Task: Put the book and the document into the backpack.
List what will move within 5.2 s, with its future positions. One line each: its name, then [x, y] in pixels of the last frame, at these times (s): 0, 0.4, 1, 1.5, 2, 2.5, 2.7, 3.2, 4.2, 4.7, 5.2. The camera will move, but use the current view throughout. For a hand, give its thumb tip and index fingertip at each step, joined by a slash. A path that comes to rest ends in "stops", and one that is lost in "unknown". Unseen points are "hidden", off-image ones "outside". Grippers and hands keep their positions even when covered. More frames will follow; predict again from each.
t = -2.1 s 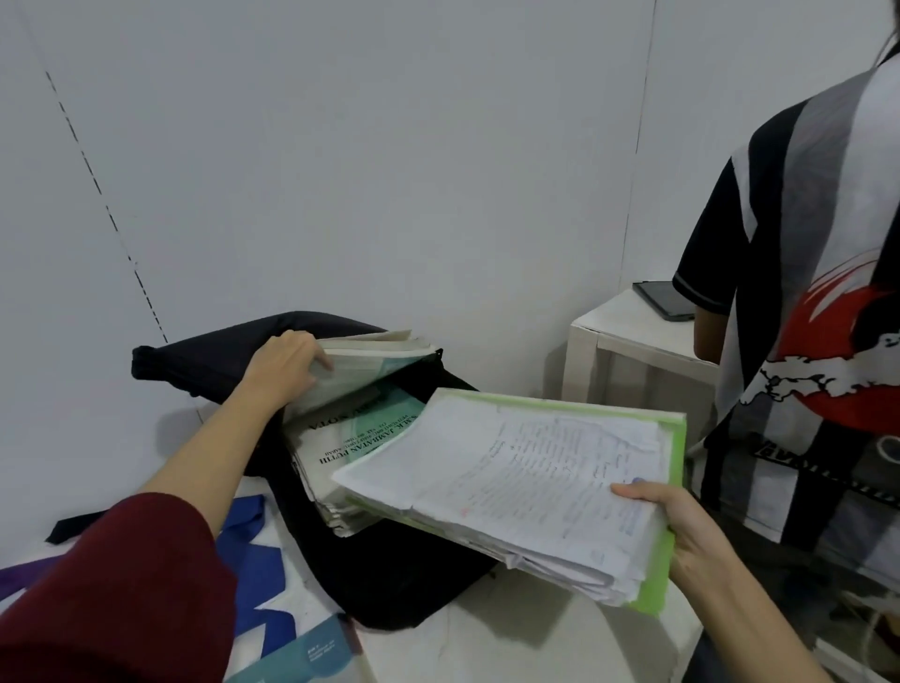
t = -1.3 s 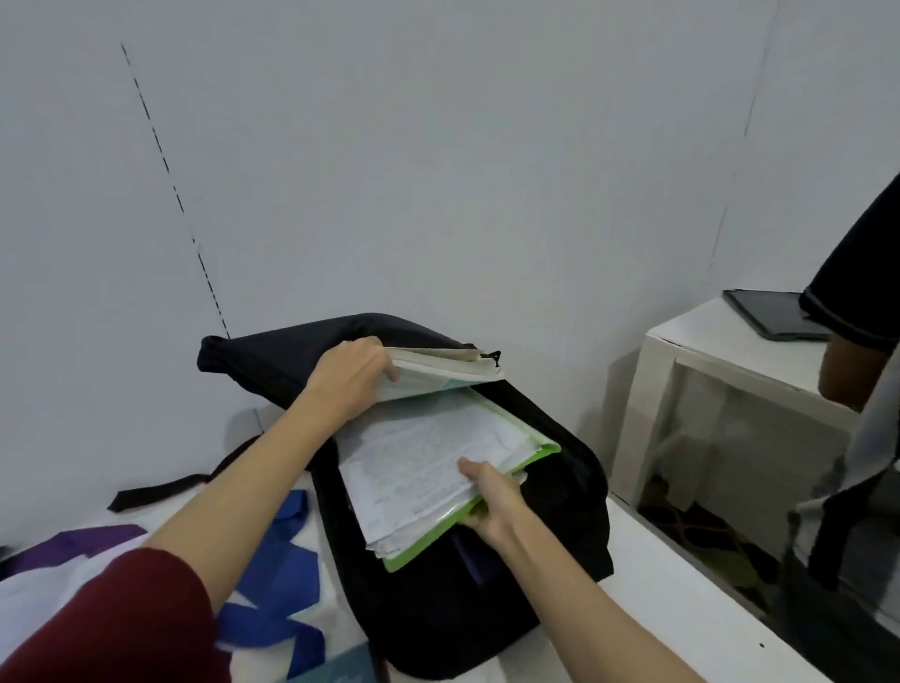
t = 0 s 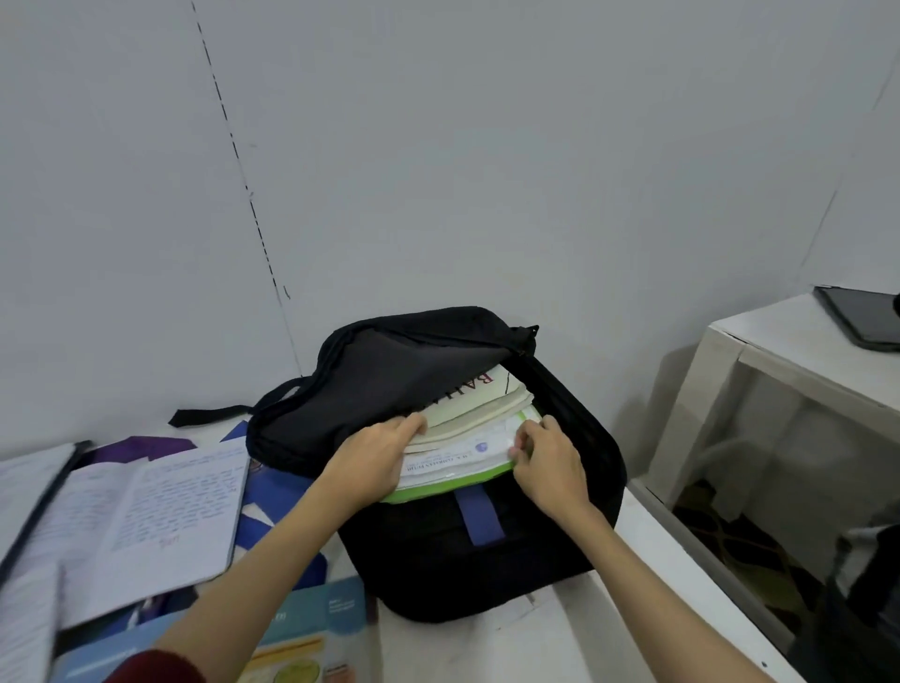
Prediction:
green folder with papers: [457, 462] [415, 476] stops
black file with clear cover: [28, 500] [28, 500] outside outside outside outside outside outside outside [398, 478] [594, 488]
black backpack: [443, 465] [443, 465] [443, 465] [443, 465] [443, 465] [443, 465] [443, 465] [443, 465] [443, 465] [443, 465] [409, 493]
left hand: [398, 444]/[423, 424] [312, 486]/[326, 475] outside outside outside outside outside outside outside [349, 377]/[361, 343] [405, 436]/[415, 421]
right hand: [512, 444]/[518, 447] [355, 443]/[365, 450] outside outside outside [23, 491]/outside outside outside [8, 414]/[18, 364] [504, 492]/[497, 435] [682, 510]/[663, 492]

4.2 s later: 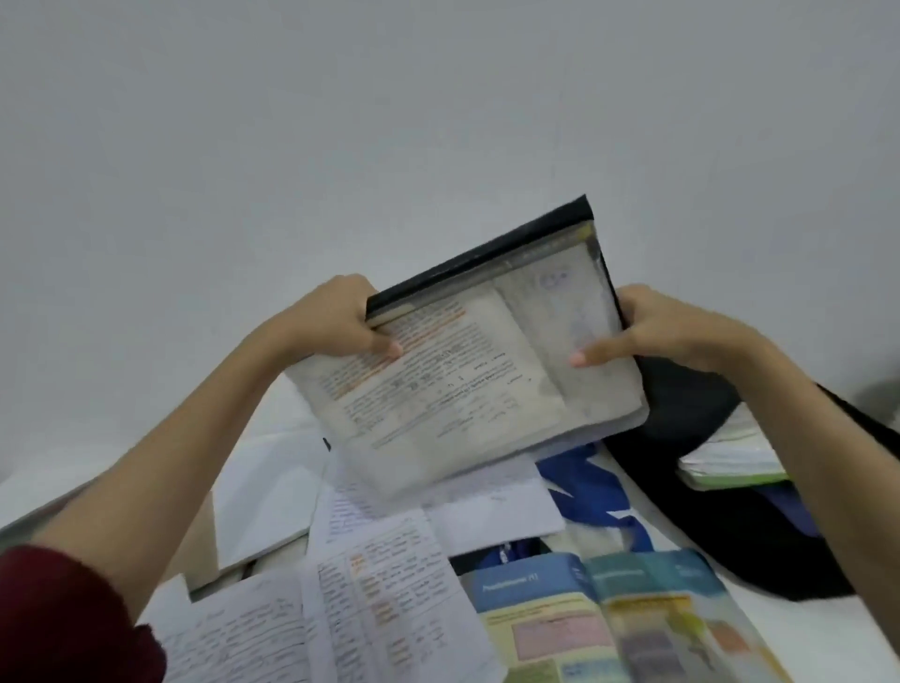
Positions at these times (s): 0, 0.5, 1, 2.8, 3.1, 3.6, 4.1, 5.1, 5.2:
black file with clear cover: [471, 359] outside outside outside outside outside [884, 405] [885, 417] [854, 419]
black backpack: [745, 486] [745, 486] [822, 470] [800, 452] [793, 453] [847, 465] [869, 448] stops
pale green textbook: [738, 427] [738, 427] [738, 427] [738, 427] [738, 427] [756, 352] [768, 329] [810, 371] [815, 375]
left hand: [401, 353]/[375, 343] [741, 362]/[733, 336] [733, 426]/[732, 415] [699, 393]/[704, 367] [685, 406]/[699, 401] [719, 347]/[712, 346] [725, 317]/[727, 303] [713, 367]/[715, 364] [706, 379]/[709, 378]
right hand: [569, 361]/[553, 325] outside outside outside unknown

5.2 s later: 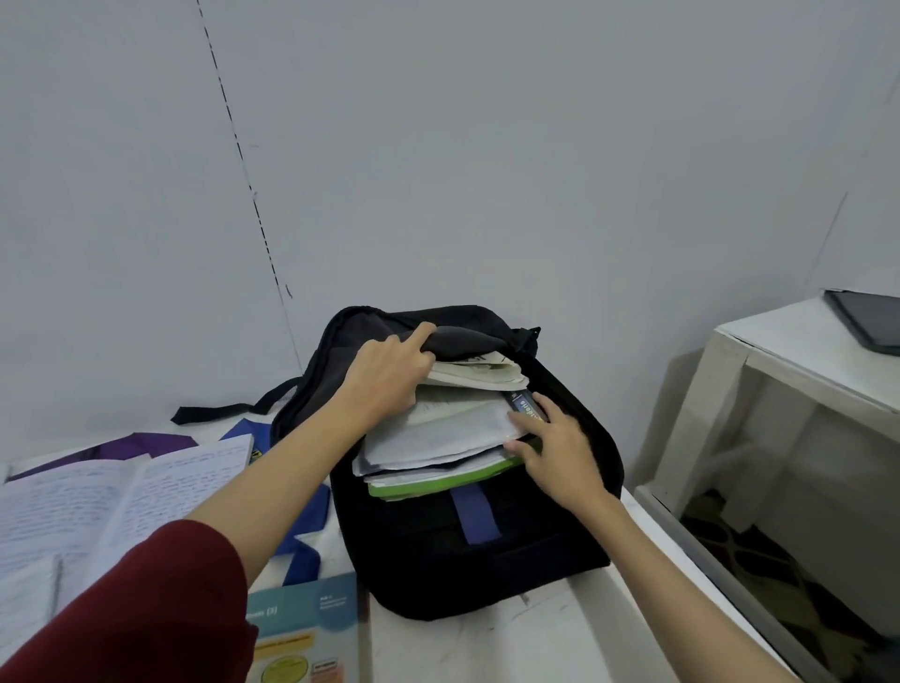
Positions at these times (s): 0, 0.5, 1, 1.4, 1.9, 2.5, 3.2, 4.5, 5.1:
black file with clear cover: [443, 427] [474, 440] [463, 437] [439, 442] stops
brown exercise book: [25, 603] [25, 603] [25, 603] [25, 603] [25, 603] [25, 603] outside hidden outside
pale green textbook: [474, 372] [461, 402] stops
left hand: [398, 380]/[405, 378] [417, 454]/[413, 427] [407, 468]/[402, 422] [404, 438]/[416, 406] [392, 431]/[427, 386] [150, 557]/[155, 533] outside outside [171, 471]/[145, 462]
right hand: [507, 443]/[510, 419] [523, 421]/[525, 397] [493, 368]/[514, 389] [500, 381]/[522, 375] [486, 439]/[488, 423] [243, 473]/[248, 483] outside/[43, 573] outside [240, 502]/[243, 482]

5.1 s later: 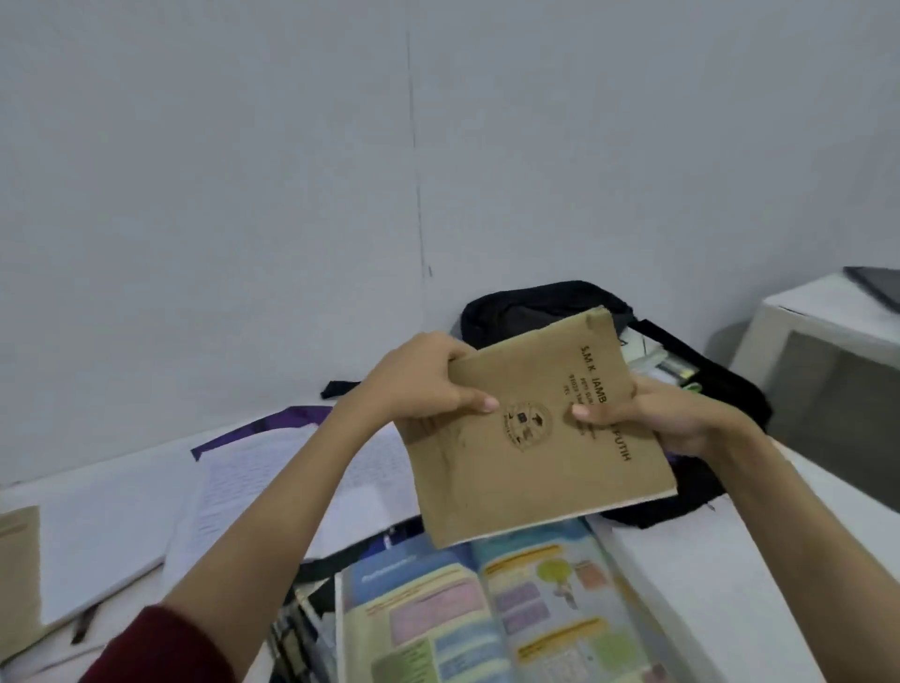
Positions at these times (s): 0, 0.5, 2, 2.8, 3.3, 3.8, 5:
brown exercise book: [532, 425] [696, 349] [567, 334] hidden hidden hidden hidden
brown exercise book: [267, 493] [267, 493] [267, 493] [267, 493] [267, 493] [358, 460] [319, 367]
black backpack: [647, 387] [617, 404] [613, 338] [480, 373] stops
left hand: [500, 399]/[484, 391] [551, 367]/[521, 366] [586, 160]/[610, 167] [535, 435]/[521, 423] outside outside [212, 414]/[218, 390]
right hand: [576, 416]/[559, 404] [732, 346]/[721, 338] [575, 341]/[561, 338] [554, 394]/[557, 410] [232, 606]/[221, 562] [235, 525]/[231, 532] [333, 368]/[396, 316]

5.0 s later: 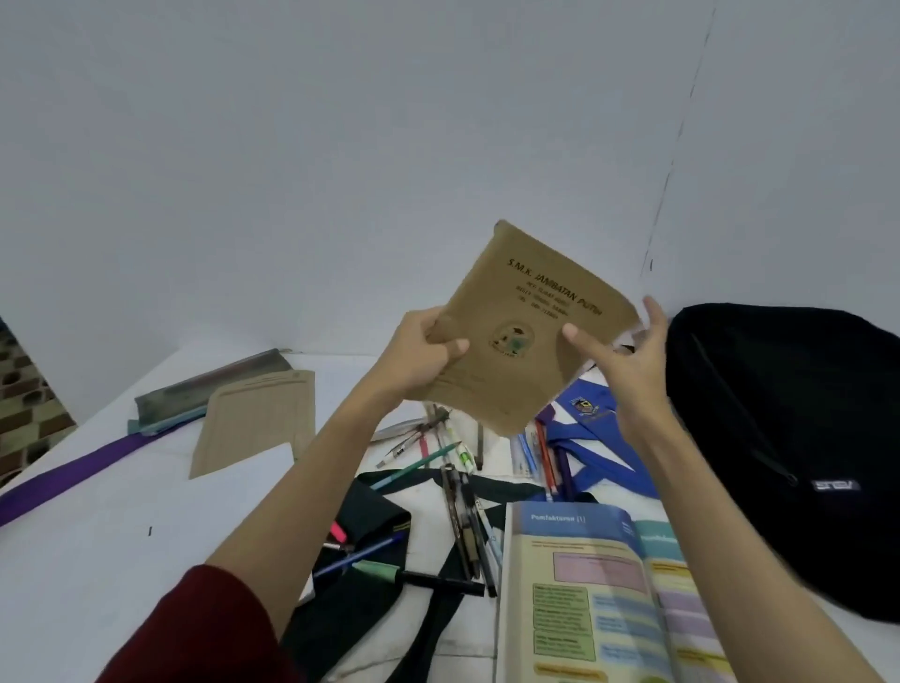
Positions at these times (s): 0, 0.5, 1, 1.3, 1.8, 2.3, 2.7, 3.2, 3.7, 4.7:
brown exercise book: [517, 331] [538, 395] [600, 385] [806, 386] outside outside [876, 392] [847, 384] [796, 375] [882, 383]
black backpack: [795, 444] [795, 444] [795, 444] [795, 444] outside outside outside outside outside outside
left hand: [467, 337]/[475, 320] [518, 418]/[503, 396] [545, 379]/[535, 375] [739, 336]/[747, 299] [885, 498]/[853, 504] [861, 227]/[854, 247] outside outside outside outside
right hand: [567, 328]/[629, 297] [564, 403]/[575, 383] [652, 346]/[718, 285] [886, 397]/[885, 377] outside outside outside [864, 386]/outside [816, 388]/[800, 376] [828, 366]/[823, 392]

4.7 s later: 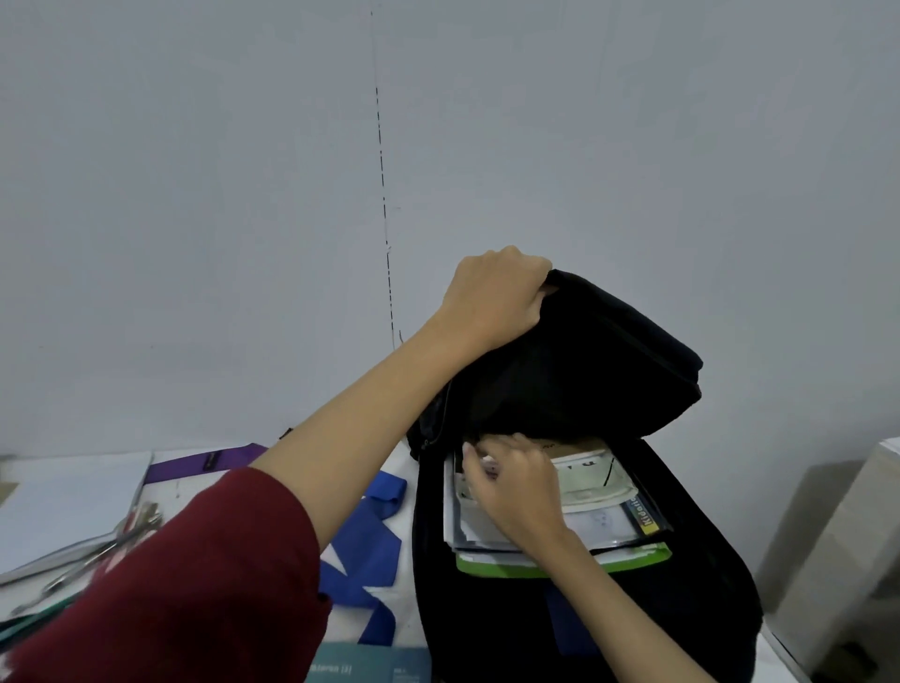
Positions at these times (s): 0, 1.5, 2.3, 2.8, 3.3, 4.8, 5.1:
brown exercise book: [67, 507] outside outside [96, 400] [400, 436] [607, 584] [609, 523]
black backpack: [577, 486] hidden [593, 538] [593, 538] [593, 538] [533, 503] [554, 502]
left hand: [548, 270]/[529, 284] outside outside [91, 406]/[103, 394] [387, 424]/[382, 407] [439, 396]/[449, 424] [534, 329]/[520, 312]
right hand: [469, 441]/[479, 467] [112, 480]/[109, 479] outside/[22, 424] [139, 457]/[156, 487] [457, 441]/[499, 369] [656, 546]/[627, 528] [666, 515]/[644, 501]

